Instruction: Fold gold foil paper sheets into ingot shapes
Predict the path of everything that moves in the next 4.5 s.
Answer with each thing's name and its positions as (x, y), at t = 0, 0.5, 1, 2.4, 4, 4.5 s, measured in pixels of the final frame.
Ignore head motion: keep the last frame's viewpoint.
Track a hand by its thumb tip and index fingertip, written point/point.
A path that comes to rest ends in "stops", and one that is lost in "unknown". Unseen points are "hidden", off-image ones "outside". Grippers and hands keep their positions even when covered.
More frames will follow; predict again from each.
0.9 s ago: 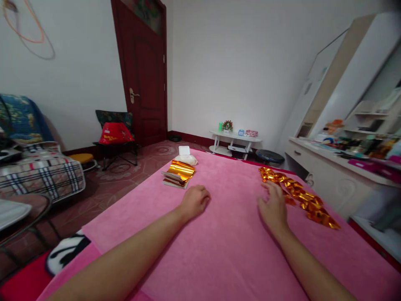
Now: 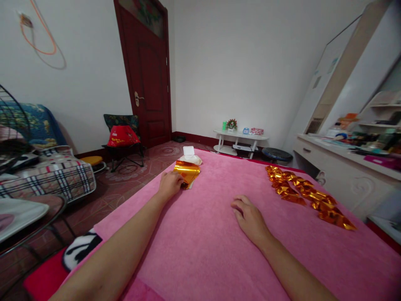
right hand: (238, 209)/(231, 208) (237, 209)/(230, 209) (237, 210)/(229, 208) (249, 207)/(250, 192) (248, 207)/(246, 196) (248, 206)/(246, 196)

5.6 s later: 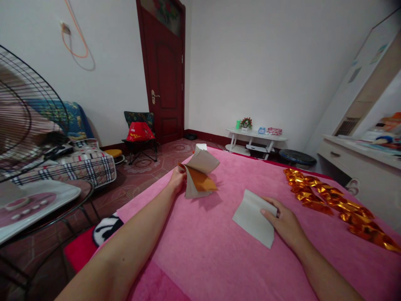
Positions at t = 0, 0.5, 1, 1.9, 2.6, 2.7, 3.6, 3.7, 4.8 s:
stack of gold foil sheets: (199, 172) (200, 177) (198, 177) (200, 174) (203, 164) (203, 163) (209, 165) (209, 165) (215, 166)
right hand: (263, 209)/(261, 198) (264, 209)/(262, 198) (263, 209)/(262, 199) (266, 205)/(267, 198) (212, 222)/(203, 204) (204, 221)/(196, 200) (219, 202)/(218, 181) (219, 202)/(219, 181) (224, 203)/(222, 182)

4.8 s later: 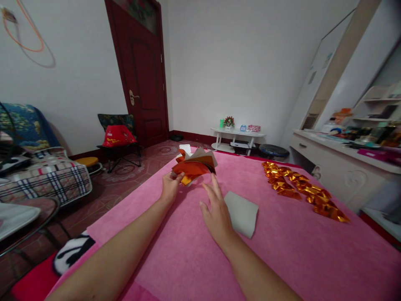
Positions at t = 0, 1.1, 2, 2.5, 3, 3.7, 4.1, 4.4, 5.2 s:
right hand: (205, 203)/(202, 182) (207, 200)/(214, 175) (207, 199)/(221, 173) (208, 199)/(218, 176) (208, 200)/(216, 176) (208, 200)/(214, 176) (211, 198)/(210, 179) (211, 198)/(209, 179) (211, 199)/(213, 178)

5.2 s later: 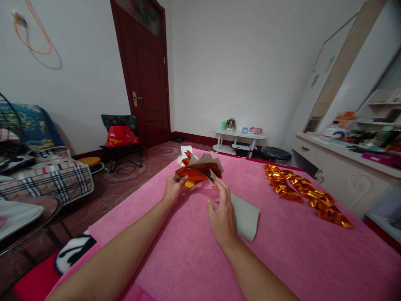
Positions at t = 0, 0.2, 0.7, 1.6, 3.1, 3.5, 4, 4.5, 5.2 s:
stack of gold foil sheets: (199, 169) (199, 169) (199, 170) (199, 173) (201, 181) (201, 180) (200, 179) (200, 180) (201, 183)
right hand: (213, 201)/(214, 180) (214, 200)/(224, 177) (218, 198)/(216, 180) (222, 193)/(222, 182) (221, 194)/(215, 182) (220, 195)/(211, 189) (221, 196)/(212, 192) (220, 195)/(220, 184) (218, 196)/(220, 179)

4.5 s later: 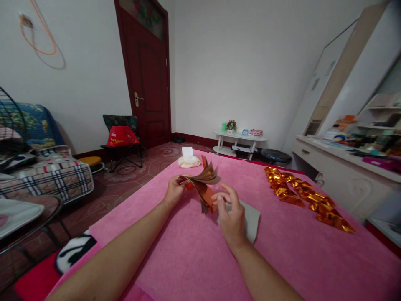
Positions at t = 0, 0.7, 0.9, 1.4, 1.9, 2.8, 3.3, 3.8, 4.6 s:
right hand: (221, 197)/(221, 186) (218, 198)/(221, 181) (218, 198)/(222, 182) (220, 197)/(223, 182) (221, 195)/(225, 179) (220, 195)/(220, 195) (221, 198)/(220, 201) (221, 196)/(223, 182) (225, 195)/(222, 193)

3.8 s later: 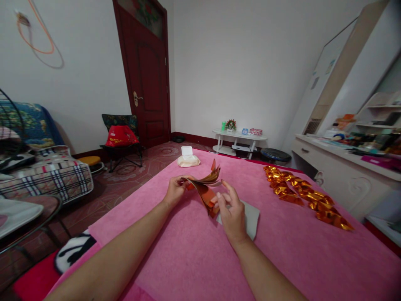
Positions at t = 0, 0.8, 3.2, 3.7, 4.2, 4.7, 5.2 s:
stack of gold foil sheets: (202, 185) (205, 186) (186, 164) (190, 174) stops
gold foil sheet with gray back: (250, 220) (250, 220) (250, 220) (250, 220) (250, 220) (251, 227) (250, 212)
left hand: (194, 180)/(196, 181) (195, 182)/(196, 181) (181, 176)/(186, 169) (183, 169)/(180, 162) (188, 190)/(190, 185) (233, 222)/(246, 224) (235, 210)/(226, 216)
right hand: (221, 195)/(222, 181) (225, 194)/(221, 192) (229, 191)/(221, 189) (223, 194)/(215, 194) (266, 197)/(259, 193) (251, 226)/(239, 214) (251, 219)/(249, 217)

